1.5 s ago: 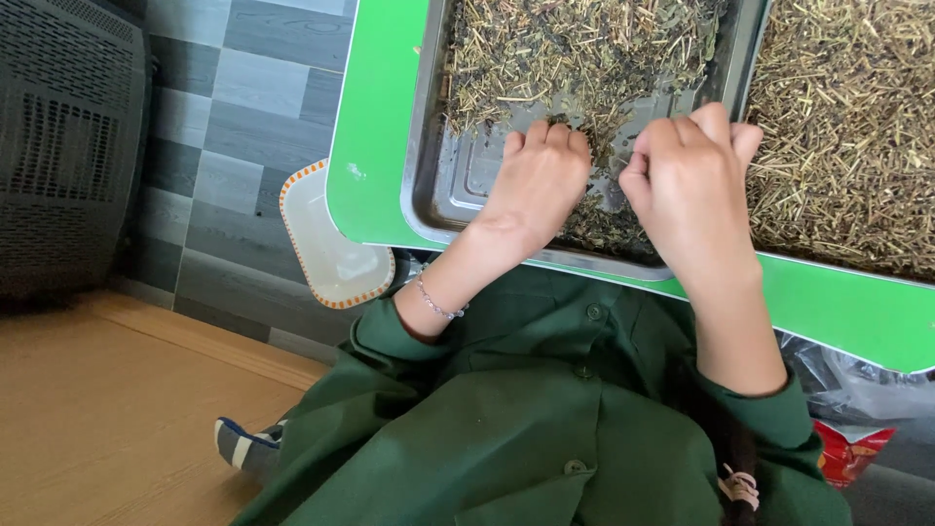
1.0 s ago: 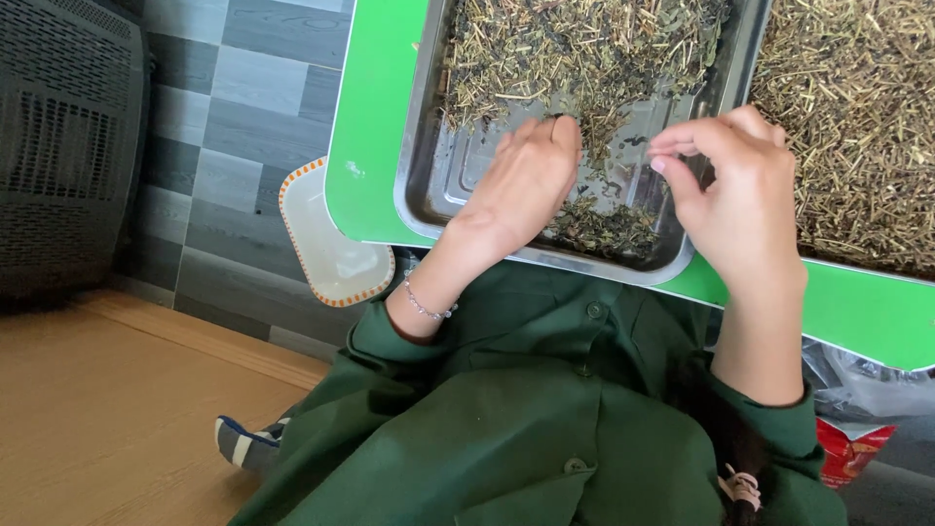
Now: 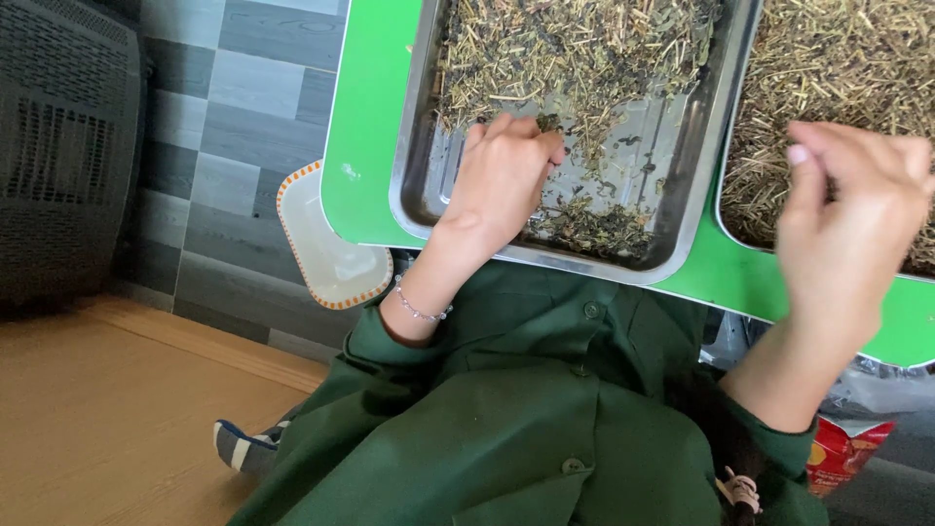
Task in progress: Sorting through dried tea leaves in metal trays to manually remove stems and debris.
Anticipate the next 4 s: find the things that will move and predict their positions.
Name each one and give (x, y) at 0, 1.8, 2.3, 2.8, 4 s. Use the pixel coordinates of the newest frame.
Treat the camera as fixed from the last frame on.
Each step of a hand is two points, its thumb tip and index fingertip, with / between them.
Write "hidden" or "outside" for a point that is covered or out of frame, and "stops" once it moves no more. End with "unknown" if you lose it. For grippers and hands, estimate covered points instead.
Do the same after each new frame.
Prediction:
left hand: (525, 171)/(556, 161) (535, 155)/(536, 154) (511, 178)/(511, 174) (548, 158)/(554, 156) (583, 193)/(563, 156)

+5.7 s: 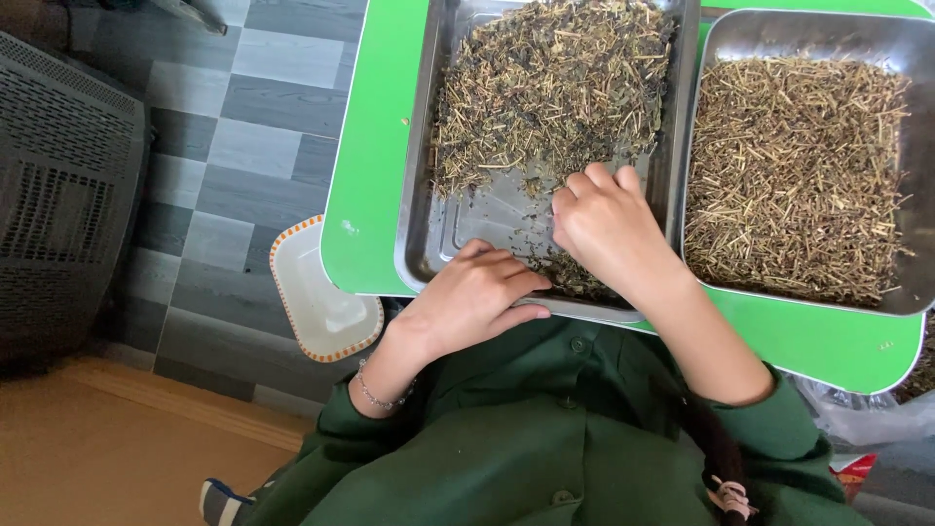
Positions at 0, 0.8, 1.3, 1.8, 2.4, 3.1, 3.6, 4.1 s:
left hand: (548, 313)/(539, 291) (512, 201)/(543, 206) (566, 176)/(568, 179) (547, 185)/(542, 187) (552, 175)/(560, 175) (551, 189)/(547, 186) (551, 180)/(548, 187) (571, 195)/(569, 197)
right hand: (562, 219)/(575, 217) (712, 217)/(713, 205) (594, 211)/(595, 206) (589, 208)/(597, 208) (605, 200)/(602, 194) (586, 203)/(599, 207) (604, 192)/(598, 192) (584, 195)/(582, 192)

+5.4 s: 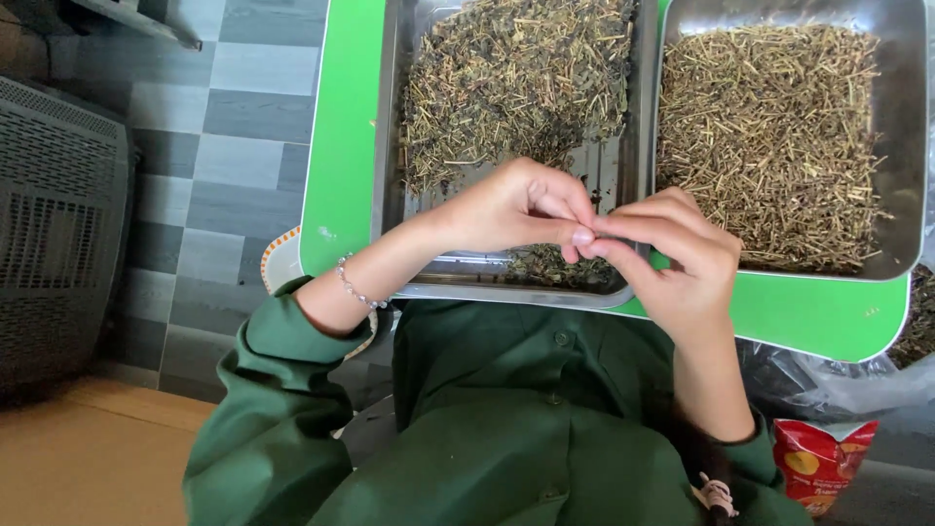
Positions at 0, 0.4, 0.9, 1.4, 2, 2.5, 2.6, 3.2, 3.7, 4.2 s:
pale tea stem: hidden hidden hidden hidden hidden (519, 165) (521, 167) (617, 197) (649, 208) hidden
left hand: (585, 244)/(594, 241) (578, 206)/(591, 200) (503, 187)/(515, 192) (511, 174)/(511, 164) (514, 177)/(513, 170) (507, 163)/(502, 175) (506, 167)/(501, 175) (605, 212)/(607, 184) (638, 212)/(635, 190) (561, 195)/(563, 189)
right hand: (586, 241)/(601, 224) (681, 201)/(687, 205) (709, 187)/(719, 180) (561, 201)/(570, 204) (552, 205)/(569, 212) (582, 188)/(578, 175) (589, 182)/(579, 166) (654, 202)/(650, 186) (661, 203)/(665, 192) (720, 175)/(729, 180)

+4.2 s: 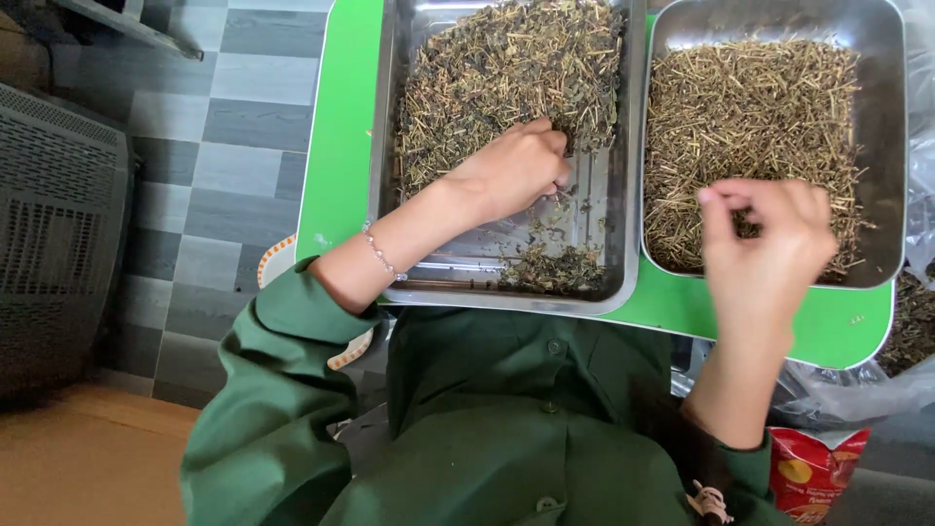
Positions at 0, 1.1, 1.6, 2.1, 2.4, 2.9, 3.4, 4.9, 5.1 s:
left hand: (552, 202)/(554, 197) (561, 194)/(567, 178) (566, 184)/(574, 178) (523, 176)/(529, 191) (504, 172)/(531, 177) (516, 175)/(519, 179) (519, 175)/(518, 175) (579, 191)/(584, 200) (579, 207)/(577, 208)
right hand: (705, 184)/(713, 189) (582, 194)/(580, 178) (588, 200)/(587, 201) (723, 188)/(714, 179) (625, 187)/(625, 179) (576, 188)/(567, 185) (568, 183)/(570, 176) (586, 184)/(591, 184) (647, 173)/(647, 176)

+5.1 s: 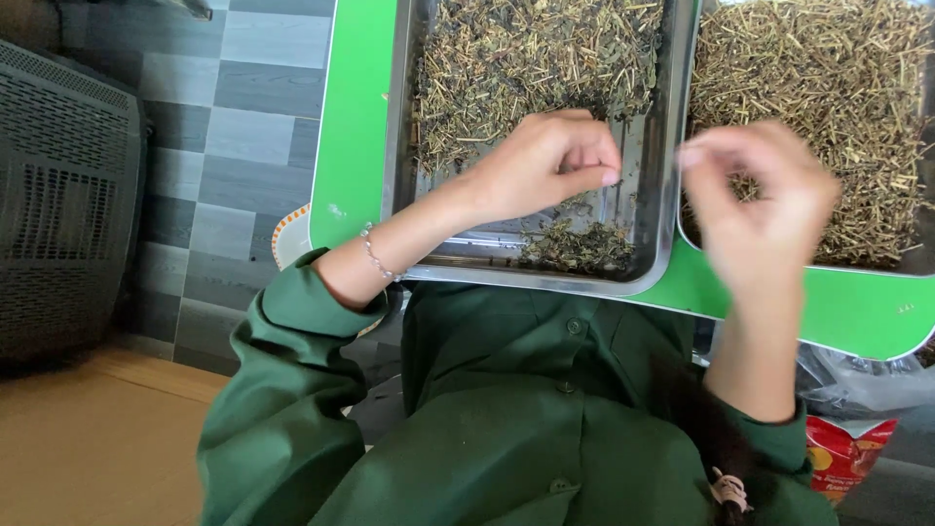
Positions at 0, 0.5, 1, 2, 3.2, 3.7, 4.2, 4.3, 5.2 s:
left hand: (612, 181)/(610, 182) (558, 169)/(565, 164) (555, 141)/(565, 130) (537, 143)/(539, 144) (695, 160)/(692, 173) (589, 100)/(595, 104) (510, 155)/(520, 159) (510, 155)/(516, 158) (517, 150)/(518, 155)
right hand: (692, 144)/(691, 147) (621, 169)/(626, 163) (627, 167)/(617, 173) (595, 182)/(590, 184) (833, 160)/(807, 133) (807, 164)/(815, 147) (571, 173)/(552, 164) (574, 172)/(549, 165) (560, 167)/(544, 158)

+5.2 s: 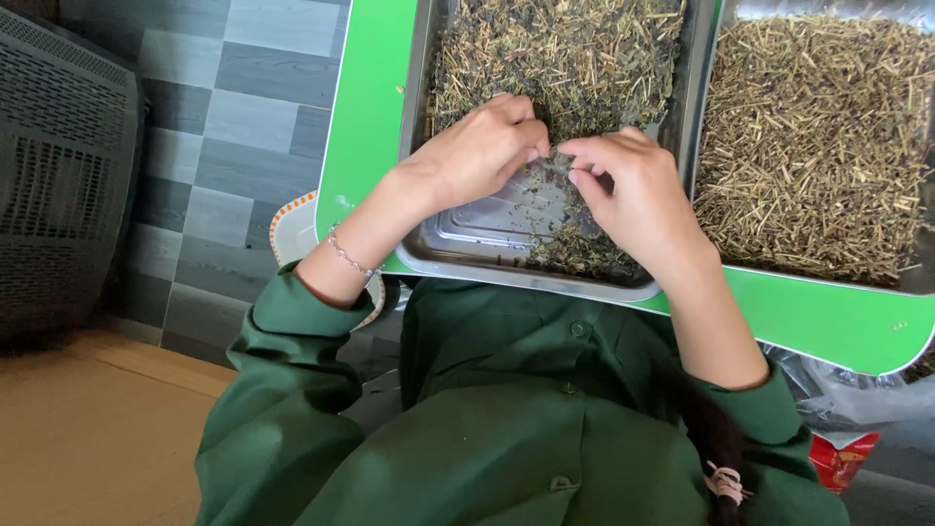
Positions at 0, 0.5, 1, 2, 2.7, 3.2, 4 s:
left hand: (534, 151)/(534, 156) (529, 168)/(521, 174) (525, 177)/(520, 177) (544, 172)/(541, 163) (546, 172)/(532, 167) (555, 185)/(548, 175) (553, 157)/(557, 160)
right hand: (576, 171)/(562, 161) (600, 162)/(603, 152) (575, 180)/(574, 179) (593, 172)/(591, 173) (611, 167)/(606, 149) (566, 170)/(570, 173) (603, 158)/(588, 158)

